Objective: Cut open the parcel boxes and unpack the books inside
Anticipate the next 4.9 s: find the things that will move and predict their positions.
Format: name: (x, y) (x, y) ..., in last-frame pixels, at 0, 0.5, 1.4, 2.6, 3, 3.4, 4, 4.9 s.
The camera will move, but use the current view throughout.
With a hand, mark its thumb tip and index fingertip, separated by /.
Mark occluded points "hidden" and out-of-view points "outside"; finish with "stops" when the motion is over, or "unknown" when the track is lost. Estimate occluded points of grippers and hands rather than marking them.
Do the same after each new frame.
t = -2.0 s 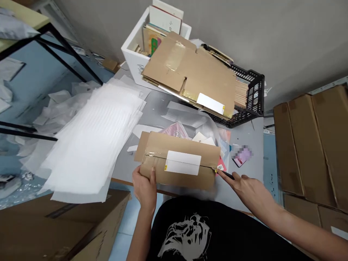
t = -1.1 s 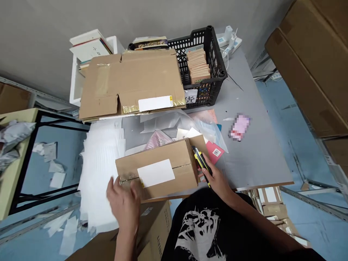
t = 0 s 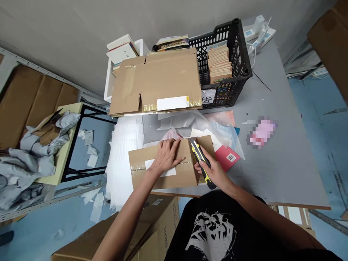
yellow and black utility knife: (202, 163) (200, 160) (198, 164) (200, 165) (200, 165) (201, 166) (200, 165) (198, 169)
left hand: (185, 159)/(180, 139) (176, 143)/(173, 131) (177, 144)/(175, 133) stops
right hand: (200, 161)/(198, 147) (202, 167)/(197, 151) (203, 173)/(197, 157) (205, 173)/(200, 158) (204, 173)/(199, 159) (204, 172)/(200, 158) (205, 172)/(199, 159) (212, 186)/(198, 166)

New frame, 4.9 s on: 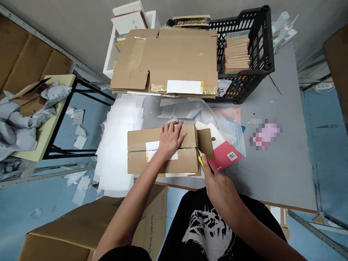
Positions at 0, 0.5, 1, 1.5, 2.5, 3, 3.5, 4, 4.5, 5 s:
cardboard parcel box with white label: (163, 150) (164, 151) (163, 151) (164, 152) (163, 169) (150, 192) (178, 178) stops
yellow and black utility knife: (202, 161) (203, 165) (204, 169) (205, 172) (188, 144) (183, 218) (175, 217) (223, 160) (216, 162) (217, 162)
left hand: (185, 133)/(183, 122) (186, 134)/(183, 122) (186, 134)/(183, 122) (185, 134)/(183, 123) (142, 173)/(139, 171) (137, 195)/(114, 176) (164, 169)/(162, 157) (163, 166)/(161, 157) stops
right hand: (215, 179)/(203, 157) (216, 184)/(203, 161) (217, 189)/(205, 166) (220, 192)/(205, 169) (187, 144)/(190, 141) (186, 225)/(182, 214) (184, 226)/(178, 214) (230, 168)/(221, 154) (226, 171)/(216, 158) (228, 173)/(217, 157)

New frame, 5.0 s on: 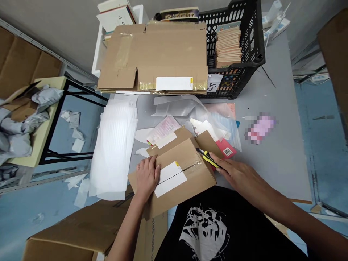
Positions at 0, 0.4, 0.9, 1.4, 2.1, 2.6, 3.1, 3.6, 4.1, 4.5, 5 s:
cardboard parcel box with white label: (174, 176) (173, 177) (172, 177) (173, 177) (172, 177) (173, 180) (174, 182) (173, 181) (165, 185) (165, 183) (163, 180)
yellow and black utility knife: (209, 159) (210, 165) (212, 172) (216, 180) (220, 187) (224, 139) (220, 151) stops
left hand: (159, 165)/(156, 156) (159, 163)/(157, 154) (160, 163)/(157, 152) (161, 162)/(156, 152) (161, 161)/(157, 151) (161, 165)/(158, 153) (160, 187)/(152, 169) (162, 186)/(154, 167) (142, 168)/(140, 171) (145, 162)/(139, 162) (144, 158)/(139, 158)
right hand: (220, 169)/(209, 155) (234, 183)/(211, 161) (238, 195)/(214, 171) (244, 206)/(216, 179) (250, 219)/(223, 190) (233, 150)/(223, 135) (201, 168)/(203, 150) (197, 175)/(200, 155) (197, 181)/(193, 159) (200, 193)/(194, 184) (172, 203)/(171, 184)

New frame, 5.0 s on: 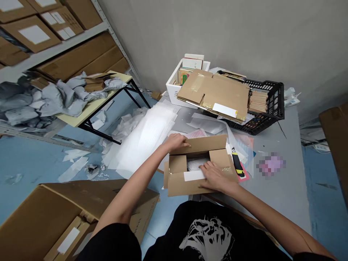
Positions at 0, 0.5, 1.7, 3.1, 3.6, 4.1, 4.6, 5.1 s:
cardboard parcel box with white label: (198, 166) (200, 162) (197, 158) (205, 163) (195, 173) (185, 156) (192, 157) (201, 155)
left hand: (192, 145)/(183, 145) (187, 140)/(183, 141) (182, 139)/(178, 136) (191, 174)/(183, 172) unknown
right hand: (200, 186)/(201, 173) (172, 181)/(178, 172) (174, 187)/(183, 183) (243, 152)/(233, 144) (261, 152)/(257, 149) (223, 144)/(228, 144) (229, 148)/(232, 148) (233, 155)/(235, 155)

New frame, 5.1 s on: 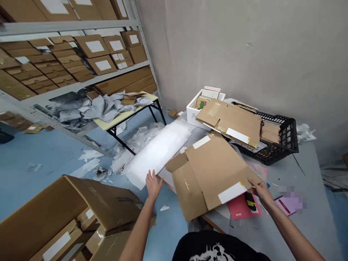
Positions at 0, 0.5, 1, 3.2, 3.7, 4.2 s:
cardboard parcel box with white label: (212, 174) (219, 179) (196, 183) (190, 185) hidden hidden
stack of flattened cardboard boxes: (229, 123) (229, 123) (229, 123) (221, 160) (207, 176) (209, 177)
left hand: (162, 178)/(153, 172) (167, 171)/(162, 164) (148, 167)/(156, 168) (180, 148)/(180, 150) (181, 177)/(178, 177) (186, 165)/(180, 164)
right hand: (245, 179)/(247, 181) (260, 191)/(261, 190) (252, 193)/(248, 192) unknown

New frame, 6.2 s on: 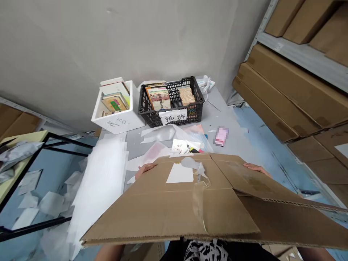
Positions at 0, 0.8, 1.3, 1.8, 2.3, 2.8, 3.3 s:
cardboard parcel box with white label: (201, 196) (299, 218) (297, 242) hidden hidden hidden hidden
stack of flattened cardboard boxes: (212, 236) outside outside outside outside outside outside
strip of clear packing tape: (200, 199) (262, 169) (323, 140) (289, 178) (264, 204) (251, 188) hidden
left hand: (158, 177)/(158, 164) (226, 158)/(223, 165) (319, 130)/(299, 135) (284, 175)/(282, 177) (260, 195)/(259, 196) (250, 185)/(250, 188) (248, 189)/(246, 187)

